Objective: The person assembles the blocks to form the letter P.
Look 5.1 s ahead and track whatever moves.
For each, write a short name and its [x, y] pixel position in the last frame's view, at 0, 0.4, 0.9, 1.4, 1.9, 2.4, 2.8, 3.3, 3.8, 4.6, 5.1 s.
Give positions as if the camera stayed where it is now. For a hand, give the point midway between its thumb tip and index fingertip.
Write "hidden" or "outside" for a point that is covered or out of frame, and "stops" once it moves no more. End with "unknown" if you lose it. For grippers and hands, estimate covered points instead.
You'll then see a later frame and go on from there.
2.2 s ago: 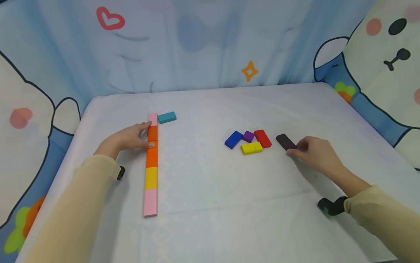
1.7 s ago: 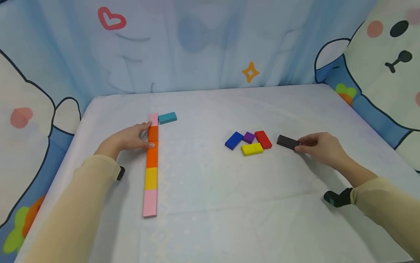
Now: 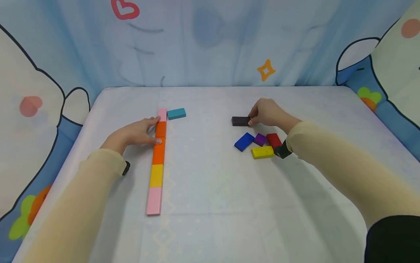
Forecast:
dark brown block: [241, 121] [227, 120] [213, 118] [203, 115] [197, 114] stops
right hand: [260, 121] [246, 120] [233, 118] [223, 116] [217, 115] stops

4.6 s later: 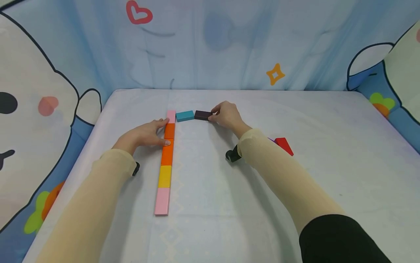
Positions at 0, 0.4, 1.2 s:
right hand: [223, 115] [224, 116] [263, 128]

